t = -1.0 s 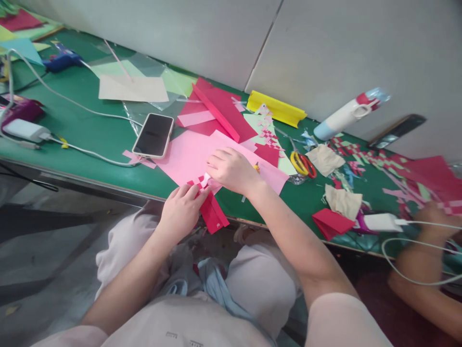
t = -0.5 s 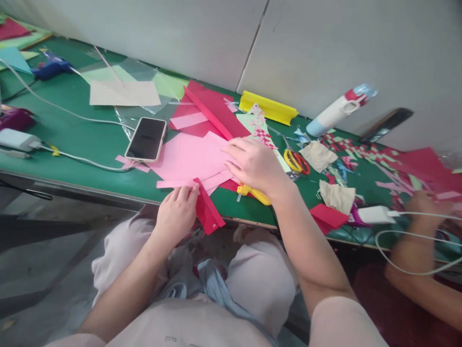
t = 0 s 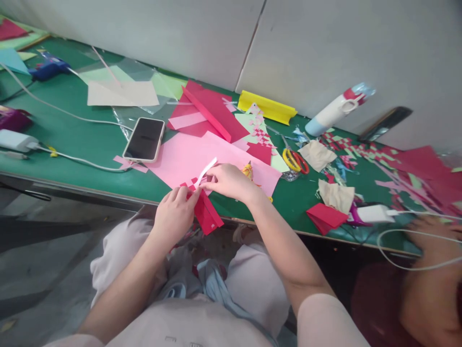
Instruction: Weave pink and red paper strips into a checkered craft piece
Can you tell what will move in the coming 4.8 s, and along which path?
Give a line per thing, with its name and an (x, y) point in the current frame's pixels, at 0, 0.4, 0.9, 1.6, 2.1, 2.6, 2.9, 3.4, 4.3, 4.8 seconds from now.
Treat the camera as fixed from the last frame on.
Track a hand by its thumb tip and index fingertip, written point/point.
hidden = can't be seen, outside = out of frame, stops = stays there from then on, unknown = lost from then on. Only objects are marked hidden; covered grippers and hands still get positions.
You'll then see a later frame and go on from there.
yellow glue gun: (248, 173) (248, 173) (248, 173) (248, 173) (248, 173) (248, 173) (248, 173) (248, 173) (248, 185) (254, 181)
right hand: (202, 183)/(204, 182) (215, 169)/(214, 164) (219, 169)/(215, 162) (189, 169)/(192, 170) (202, 152)/(207, 157) (216, 190)/(218, 199) (213, 191)/(204, 187) (206, 188)/(191, 183) (250, 195)/(257, 185) (255, 190)/(255, 188)

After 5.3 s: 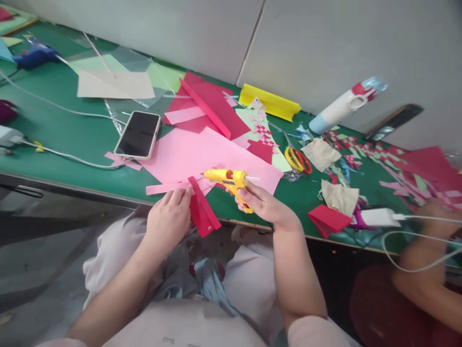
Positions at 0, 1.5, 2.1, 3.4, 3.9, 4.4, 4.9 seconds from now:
yellow glue gun: (231, 181) (221, 182) (222, 183) (230, 179) (224, 181) (230, 180) (249, 170)
right hand: (236, 189)/(226, 189) (226, 190)/(231, 204) (226, 190)/(226, 203) (237, 185)/(227, 199) (230, 188)/(223, 199) (238, 184)/(228, 198) (260, 177)/(239, 191)

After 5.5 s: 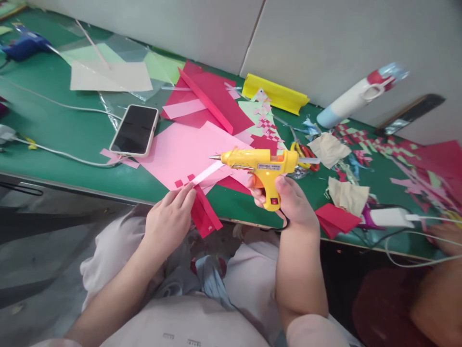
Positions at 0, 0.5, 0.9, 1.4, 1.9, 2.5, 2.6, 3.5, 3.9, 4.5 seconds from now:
yellow glue gun: (263, 167) (278, 171) (280, 176) (266, 182) (264, 180) (268, 185) stops
left hand: (185, 207)/(196, 191) (187, 206)/(196, 194) (186, 204)/(193, 195) (186, 205)/(195, 195) (185, 204)/(195, 196) (179, 212)/(190, 201) stops
right hand: (277, 175)/(251, 187) (289, 180)/(267, 185) (288, 184)/(269, 188) (269, 192)/(275, 183) (267, 187)/(267, 180) (211, 192)/(194, 182) (210, 192)/(195, 181) (208, 192)/(192, 183) (218, 188)/(205, 178) (207, 192)/(192, 182)

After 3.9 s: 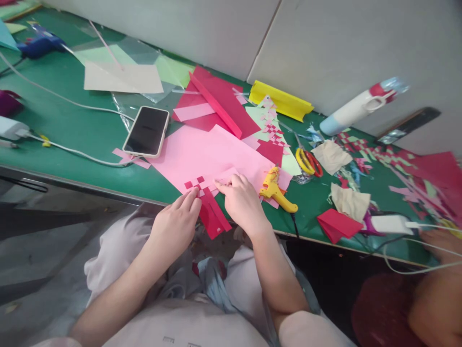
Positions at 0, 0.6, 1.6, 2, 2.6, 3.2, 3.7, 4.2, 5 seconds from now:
pink and red woven paper piece: (206, 193) (206, 195) (206, 194) (205, 193) (205, 190) (211, 179) (244, 182) (244, 180) (244, 186)
left hand: (189, 213)/(198, 206) (189, 215)/(199, 206) (189, 214)/(200, 207) (182, 197)/(187, 186) (197, 195)/(195, 172) (204, 185)/(186, 162) (240, 188)/(225, 158) (235, 189)/(229, 185) (220, 196)/(234, 209)
right hand: (227, 191)/(214, 181) (216, 194)/(201, 183) (224, 191)/(210, 182) (229, 191)/(212, 182) (221, 205)/(207, 202) (232, 203)/(225, 202) (251, 185)/(248, 170) (253, 180)/(255, 169) (261, 192)/(251, 207)

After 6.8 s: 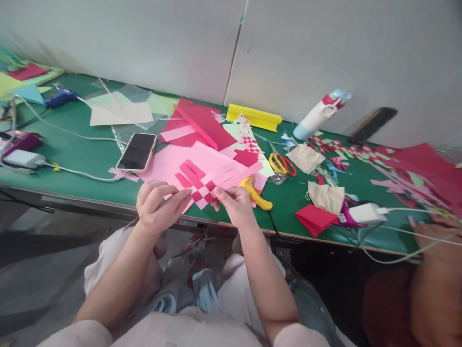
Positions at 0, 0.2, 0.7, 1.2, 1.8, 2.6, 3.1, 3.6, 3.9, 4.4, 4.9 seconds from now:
left hand: (188, 193)/(191, 192) (189, 193)/(192, 187) (186, 194)/(191, 195) (194, 188)/(192, 195) (188, 186)/(188, 199) (194, 187)/(193, 201) (172, 178)/(175, 185) (195, 188)/(192, 198) (187, 183)/(187, 193) (196, 192)/(194, 203) (189, 189)/(185, 190)

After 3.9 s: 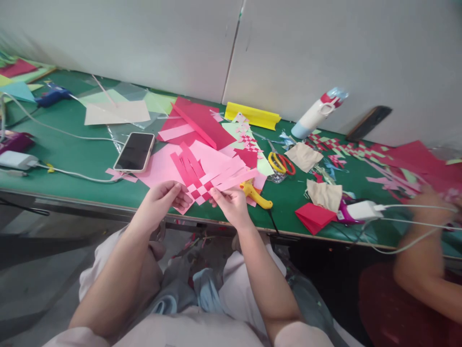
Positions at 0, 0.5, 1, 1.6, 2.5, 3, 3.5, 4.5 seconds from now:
pink and red woven paper piece: (201, 182) (200, 182) (202, 182) (200, 183) (200, 183) (201, 183) (204, 182) (186, 179)
left hand: (188, 183)/(187, 194) (197, 193)/(194, 203) (190, 190)/(185, 191) (186, 181)/(188, 195) (195, 191)/(188, 199) (180, 187)/(181, 194) (157, 182)/(156, 178) (178, 177)/(173, 182)
right hand: (211, 189)/(211, 202) (210, 189)/(210, 202) (210, 189)/(210, 200) (209, 189)/(209, 201) (208, 190)/(209, 202) (208, 190)/(209, 200) (212, 186)/(212, 199) (228, 189)/(220, 199)

